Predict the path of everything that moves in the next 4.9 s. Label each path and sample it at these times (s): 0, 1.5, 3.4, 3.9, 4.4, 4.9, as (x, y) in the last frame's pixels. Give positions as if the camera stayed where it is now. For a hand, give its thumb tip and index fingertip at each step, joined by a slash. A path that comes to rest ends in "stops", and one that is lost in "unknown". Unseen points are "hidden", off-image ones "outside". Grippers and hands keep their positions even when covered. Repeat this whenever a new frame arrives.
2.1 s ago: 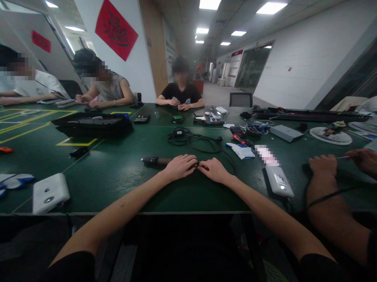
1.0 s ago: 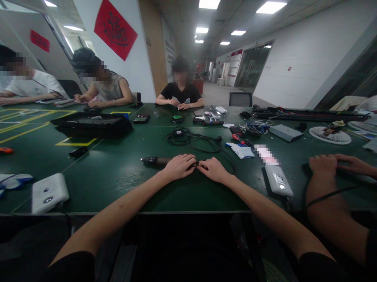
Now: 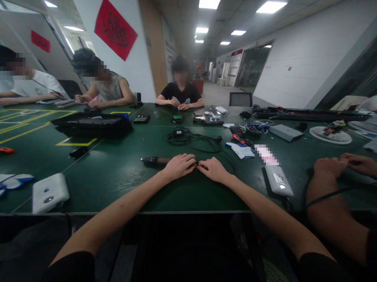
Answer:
black corded electric screwdriver: (167, 161) (167, 161) (97, 158) (109, 157) (164, 164) (166, 164)
left hand: (194, 167)/(196, 163) (194, 167)/(196, 163) (128, 146)/(119, 142) (141, 149)/(136, 144) (188, 169)/(189, 160) (192, 171)/(195, 165)

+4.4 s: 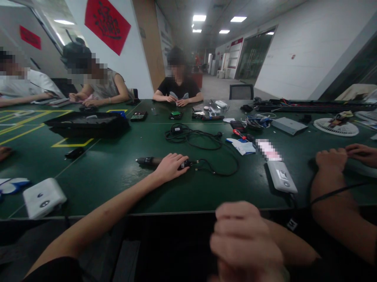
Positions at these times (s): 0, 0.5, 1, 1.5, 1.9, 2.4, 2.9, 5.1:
left hand: (187, 168)/(188, 158) (191, 170)/(194, 163) (193, 169)/(193, 165) stops

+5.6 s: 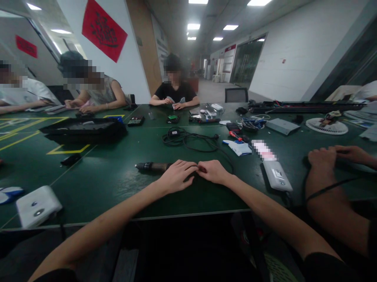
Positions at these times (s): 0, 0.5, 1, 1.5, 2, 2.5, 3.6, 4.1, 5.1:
left hand: (195, 175)/(201, 168) (192, 171)/(192, 168) stops

